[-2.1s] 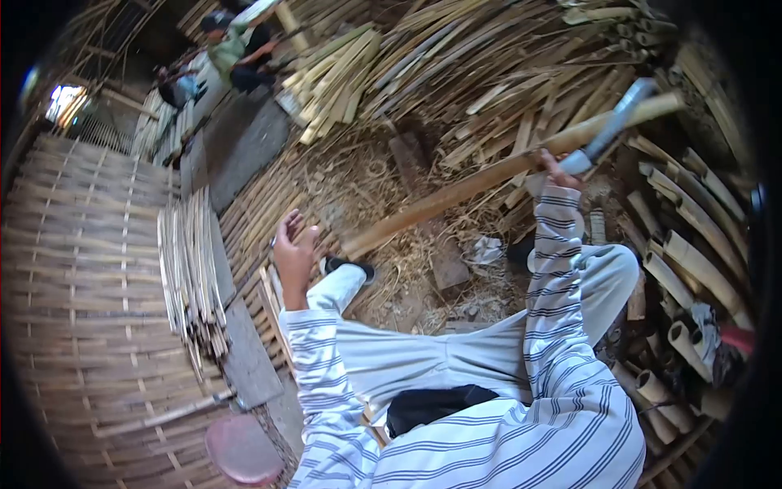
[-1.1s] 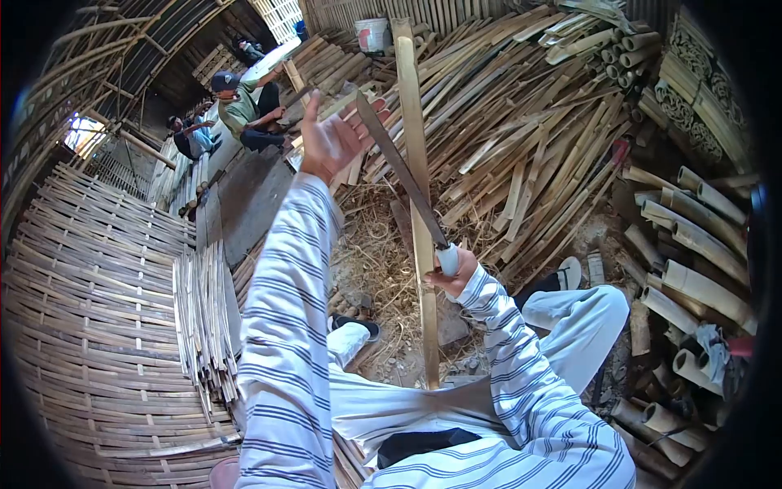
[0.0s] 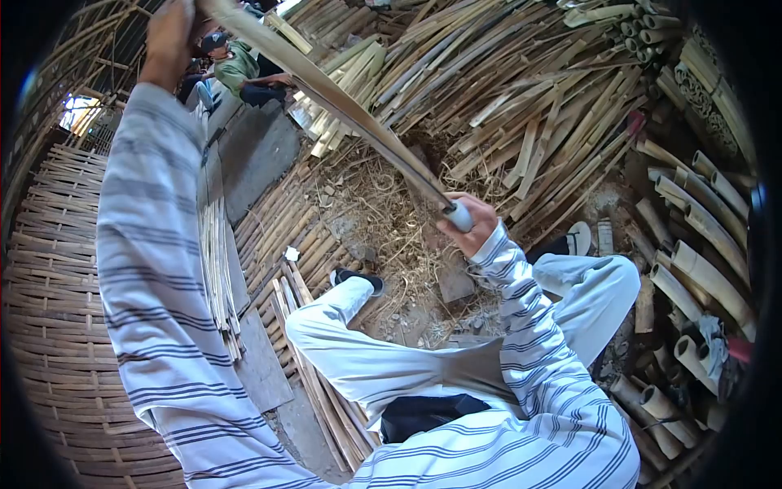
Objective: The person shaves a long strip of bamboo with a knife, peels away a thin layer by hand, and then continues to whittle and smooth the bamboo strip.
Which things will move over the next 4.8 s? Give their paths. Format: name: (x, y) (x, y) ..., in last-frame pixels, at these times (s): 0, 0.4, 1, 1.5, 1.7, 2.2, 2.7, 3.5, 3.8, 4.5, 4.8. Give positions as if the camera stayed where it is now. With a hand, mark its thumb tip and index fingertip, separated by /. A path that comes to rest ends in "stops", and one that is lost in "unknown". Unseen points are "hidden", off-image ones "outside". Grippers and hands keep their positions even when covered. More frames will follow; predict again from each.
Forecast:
long flat bamboo strip: (324, 88) (287, 72) (320, 163) (333, 161) (333, 159) (335, 157) (339, 171) (348, 183) (350, 190) (352, 180) (352, 171)
long knife with a pale handle: (397, 161) (461, 192) (507, 193) (472, 207) (435, 209) (389, 198) (402, 194) (389, 207) (373, 196) (418, 224) (402, 201)
left hand: outside (92, 67)/(114, 60) (162, 75)/(186, 84) (183, 83)/(216, 83) (187, 83)/(223, 91) (179, 83)/(222, 99) (162, 109)/(190, 123) (167, 132)/(199, 135) (157, 156)/(201, 154) (168, 132)/(215, 114) (191, 82)/(217, 102)
right hand: (438, 226)/(443, 208) (496, 237)/(478, 247) (512, 221)/(501, 226) (477, 239)/(475, 250) (449, 246)/(454, 240) (417, 238)/(428, 250) (420, 232)/(432, 243) (406, 242)/(421, 248) (400, 248)/(415, 253) (420, 254)/(433, 262) (410, 241)/(421, 246)

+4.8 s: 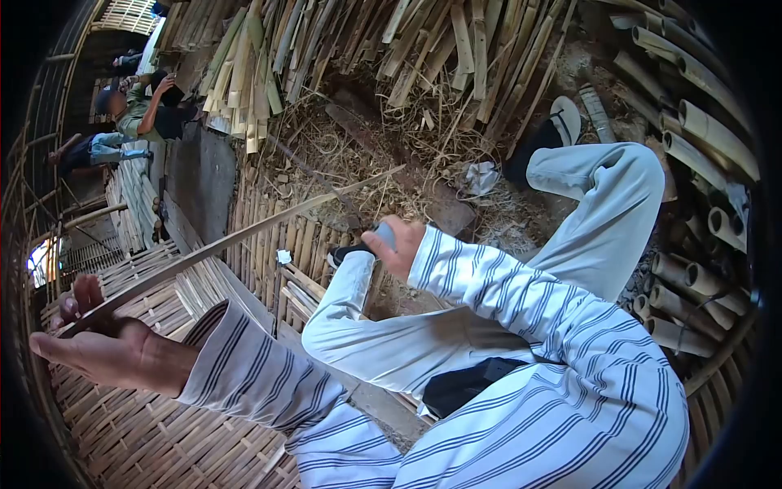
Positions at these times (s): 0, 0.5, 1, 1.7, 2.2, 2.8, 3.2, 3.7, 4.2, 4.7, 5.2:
long flat bamboo strip: (238, 236) (251, 232) (264, 220) (262, 224) (247, 244) (227, 236) (210, 211) (235, 223) (256, 230) stops
long knife with a pale handle: (336, 193) (397, 175) (391, 175) (402, 189) (421, 189) (391, 160) (377, 158) (378, 158) (392, 180) stops
left hand: (42, 342)/(68, 323) (46, 352)/(69, 337) (54, 340)/(71, 333) (64, 328)/(86, 327) (71, 365)/(85, 345) (57, 338)/(70, 310) (58, 271)/(64, 267) (54, 294)/(62, 291) (71, 360)/(93, 346) (93, 388)/(98, 364) (95, 379)/(100, 362)
right hand: (369, 239)/(386, 230) (417, 211)/(436, 212) (410, 210)/(426, 211) (417, 216)/(434, 212) (442, 217)/(459, 211) (418, 208)/(438, 204) (402, 205)/(420, 204) (405, 202)/(423, 207) (410, 208)/(428, 207) (414, 209)/(432, 210) (416, 211)/(437, 208)

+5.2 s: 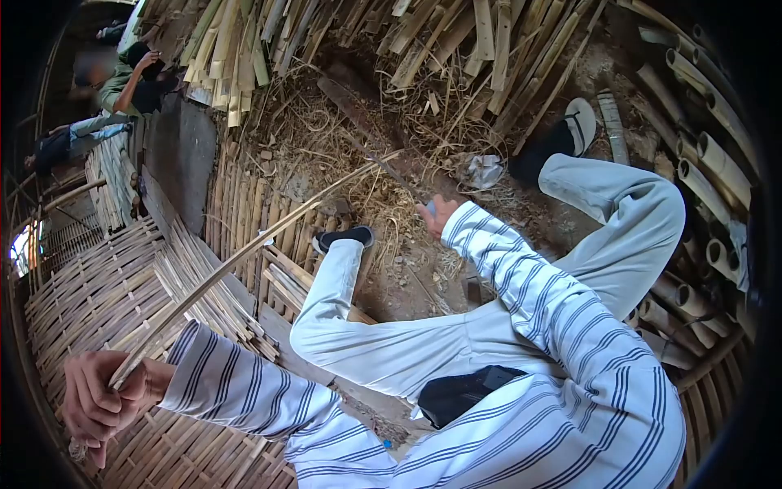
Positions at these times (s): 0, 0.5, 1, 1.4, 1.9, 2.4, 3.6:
long flat bamboo strip: (244, 252) (245, 245) (235, 233) (232, 236) (237, 250) (241, 246) (221, 442)
long knife with a pale handle: (391, 172) (372, 179) (396, 179) (407, 170) (376, 170) (404, 170) (429, 168)
left hand: (100, 463)/(98, 442) (86, 457)/(85, 427) unknown
right hand: (421, 210)/(441, 206) (401, 214)/(416, 211) (413, 216)/(428, 215) (423, 210)/(441, 210) (400, 195)/(418, 196) (421, 201)/(436, 196) (468, 204)/(467, 173)

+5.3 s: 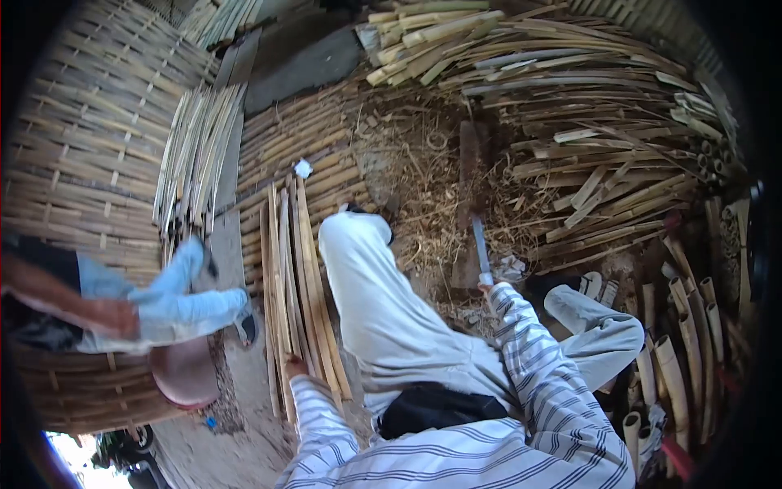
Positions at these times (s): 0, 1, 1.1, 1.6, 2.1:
long knife with a pale handle: (480, 248) (484, 229) (478, 230) (497, 200) (575, 227)
left hand: (285, 349)/(291, 353) (482, 240)/(478, 248) (473, 238)/(471, 243) (488, 224)/(484, 223) (543, 244)/(551, 267)
right hand: (475, 282)/(482, 281) (476, 245)/(465, 255) (506, 237)/(484, 256) (539, 250)/(529, 250) (555, 237)/(536, 242)

